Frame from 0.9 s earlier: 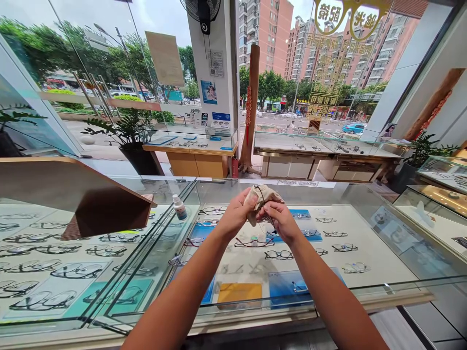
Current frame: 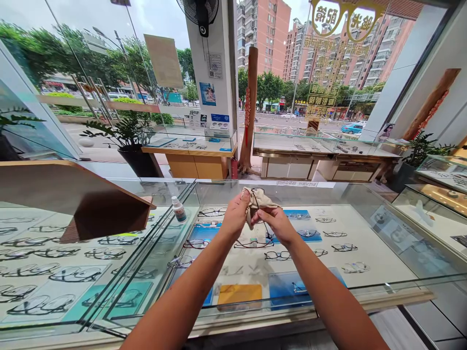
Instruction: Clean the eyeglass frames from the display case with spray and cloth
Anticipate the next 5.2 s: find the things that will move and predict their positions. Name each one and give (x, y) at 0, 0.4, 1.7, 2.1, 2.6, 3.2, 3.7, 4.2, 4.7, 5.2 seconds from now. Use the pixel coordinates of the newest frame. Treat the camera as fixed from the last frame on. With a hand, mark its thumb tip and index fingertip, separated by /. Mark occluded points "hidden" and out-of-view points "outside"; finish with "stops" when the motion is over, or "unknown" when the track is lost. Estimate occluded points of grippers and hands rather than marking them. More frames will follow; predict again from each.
thin dark-framed eyeglasses: (258, 204) (258, 206) (269, 203) (280, 198) (272, 199) (269, 198) (268, 199) (261, 198) stops
beige cleaning cloth: (258, 202) (259, 201) (259, 199) (267, 207) (272, 216) (266, 215) (264, 217) (256, 210) (261, 215) (260, 213)
left hand: (252, 191)/(256, 202) (257, 194)/(257, 201) (249, 188)/(258, 191) (263, 197)/(271, 203) (276, 208)/(278, 202) (270, 202)/(272, 202) (268, 201)/(271, 203) (255, 192)/(258, 200) (264, 198)/(267, 203) (261, 197)/(263, 204)
right hand: (257, 212)/(255, 221) (257, 213)/(254, 222) (269, 202)/(265, 213) (286, 192)/(279, 199) (275, 196)/(267, 204) (270, 200)/(267, 201) (269, 202)/(268, 201) (270, 203)/(262, 195) (269, 203)/(265, 201) (267, 204)/(261, 200)

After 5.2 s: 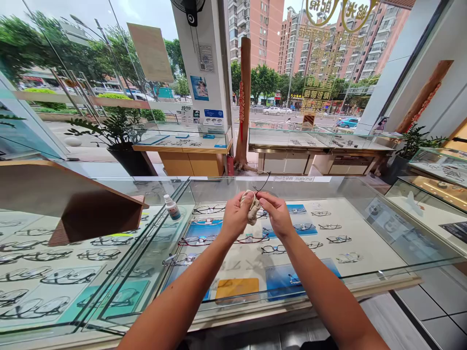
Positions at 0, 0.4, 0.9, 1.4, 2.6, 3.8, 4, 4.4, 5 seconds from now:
thin dark-framed eyeglasses: (257, 194) (260, 194) (277, 187) (306, 182) (280, 175) (246, 196) (247, 197) (242, 189) (235, 186)
beige cleaning cloth: (252, 209) (255, 206) (258, 211) (291, 238) (285, 273) (279, 277) stops
left hand: (254, 193)/(257, 200) (258, 196)/(260, 200) (252, 191)/(257, 201) (282, 230)/(286, 229) (287, 274)/(293, 266) (246, 203)/(237, 184) (246, 205)/(237, 186) (235, 193)/(221, 181) (230, 190)/(212, 179)
right hand: (260, 200)/(255, 196) (264, 196)/(258, 190) (277, 188)/(274, 189) (303, 181)/(298, 182) (282, 173)/(277, 174) (255, 196)/(253, 204) (256, 197)/(254, 205) (261, 191)/(262, 181) (249, 192)/(259, 182)

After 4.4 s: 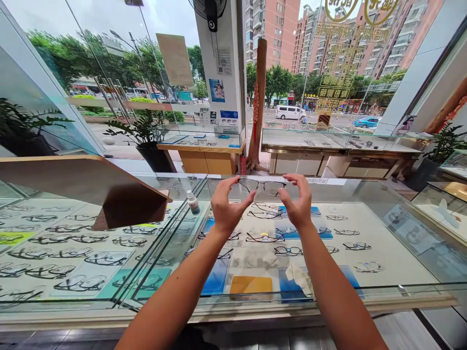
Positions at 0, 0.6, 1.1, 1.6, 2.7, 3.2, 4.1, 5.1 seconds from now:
left hand: (254, 191)/(242, 178) (249, 187)/(234, 176) (250, 189)/(236, 177) (250, 189)/(234, 176) (252, 188)/(241, 175) (252, 189)/(236, 174) (251, 189)/(236, 172) (257, 199)/(254, 177)
right hand: (280, 189)/(281, 179) (268, 191)/(278, 181) (269, 191)/(281, 181) (270, 191)/(279, 181) (269, 192)/(282, 178) (281, 183)/(279, 179) (281, 182)/(275, 183) (264, 197)/(264, 199)

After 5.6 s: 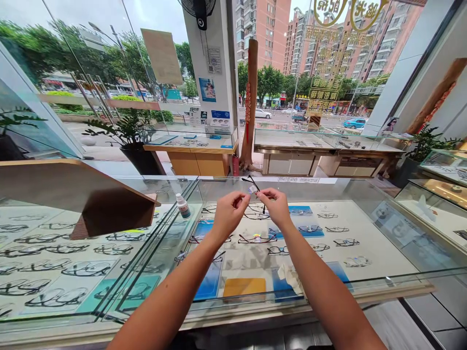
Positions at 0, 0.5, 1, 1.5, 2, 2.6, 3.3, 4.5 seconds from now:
thin dark-framed eyeglasses: (256, 190) (252, 193) (283, 194) (279, 196) (278, 196) (255, 194) (252, 194) (252, 196)
left hand: (249, 196)/(249, 202) (249, 195)/(248, 199) (258, 219)/(257, 223) (259, 226)/(258, 229) (259, 222)/(261, 224) (244, 202)/(256, 193) (250, 197)/(250, 195) (251, 197)/(248, 200)
right hand: (258, 193)/(257, 196) (254, 198)/(253, 202) (284, 179)/(291, 198) (278, 181)/(287, 200) (277, 181)/(286, 200) (262, 190)/(268, 196) (253, 199)/(255, 199) (278, 184)/(277, 181)

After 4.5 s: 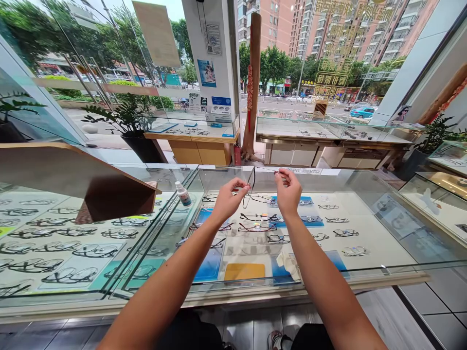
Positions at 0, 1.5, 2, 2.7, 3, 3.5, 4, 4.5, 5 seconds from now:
thin dark-framed eyeglasses: (251, 186) (237, 174) (250, 187) (259, 184) (259, 183) (261, 182) (253, 190) (249, 194) (260, 186)
small spray bottle: (183, 194) (183, 194) (183, 194) (183, 194) (178, 188) (206, 169) (230, 189) (234, 193) (217, 188)
left hand: (251, 186)/(248, 190) (239, 177)/(235, 179) (252, 188)/(249, 189) (208, 172)/(202, 161) (191, 189)/(172, 179) (214, 172)/(212, 163) (224, 172)/(233, 195) (236, 178)/(237, 200) (251, 191)/(240, 210)
right hand: (278, 174)/(278, 171) (269, 182)/(267, 188) (248, 194)/(245, 188) (257, 185)/(255, 185) (257, 185)/(256, 185) (259, 184)/(257, 183) (250, 190)/(249, 194) (247, 196)/(246, 201) (258, 184)/(256, 189)

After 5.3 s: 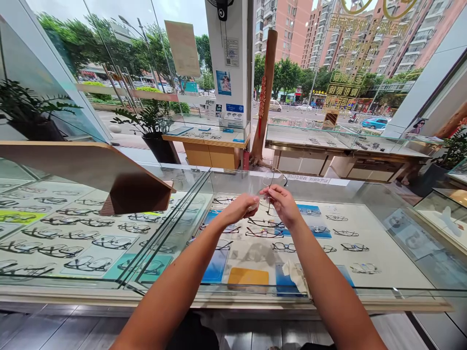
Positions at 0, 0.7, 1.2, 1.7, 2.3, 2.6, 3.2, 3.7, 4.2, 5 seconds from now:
thin dark-framed eyeglasses: (271, 192) (278, 188) (280, 188) (283, 184) (286, 181) (289, 178) (292, 179) (276, 189) (263, 194) (260, 195)
beige cleaning cloth: (295, 275) (295, 275) (295, 275) (295, 275) (304, 281) (303, 276) (266, 216) (249, 178) (247, 181) (256, 186)
small spray bottle: (219, 187) (203, 181) (204, 189) (204, 191) stops
left hand: (261, 197)/(249, 215) (209, 189)/(204, 187) (209, 195)/(201, 190) (230, 176)/(226, 175) (308, 287)/(306, 281) (298, 276)/(298, 278) (264, 189)/(262, 196) (238, 169)/(248, 168) (252, 179)/(255, 180) (256, 180)/(251, 186)
right hand: (268, 190)/(267, 194) (275, 186)/(272, 188) (277, 186)/(274, 189) (280, 184)/(278, 186) (284, 181)/(281, 183) (286, 178)/(282, 182) (291, 176)/(288, 178) (271, 189)/(269, 194) (260, 197)/(259, 202) (258, 199)/(258, 205)

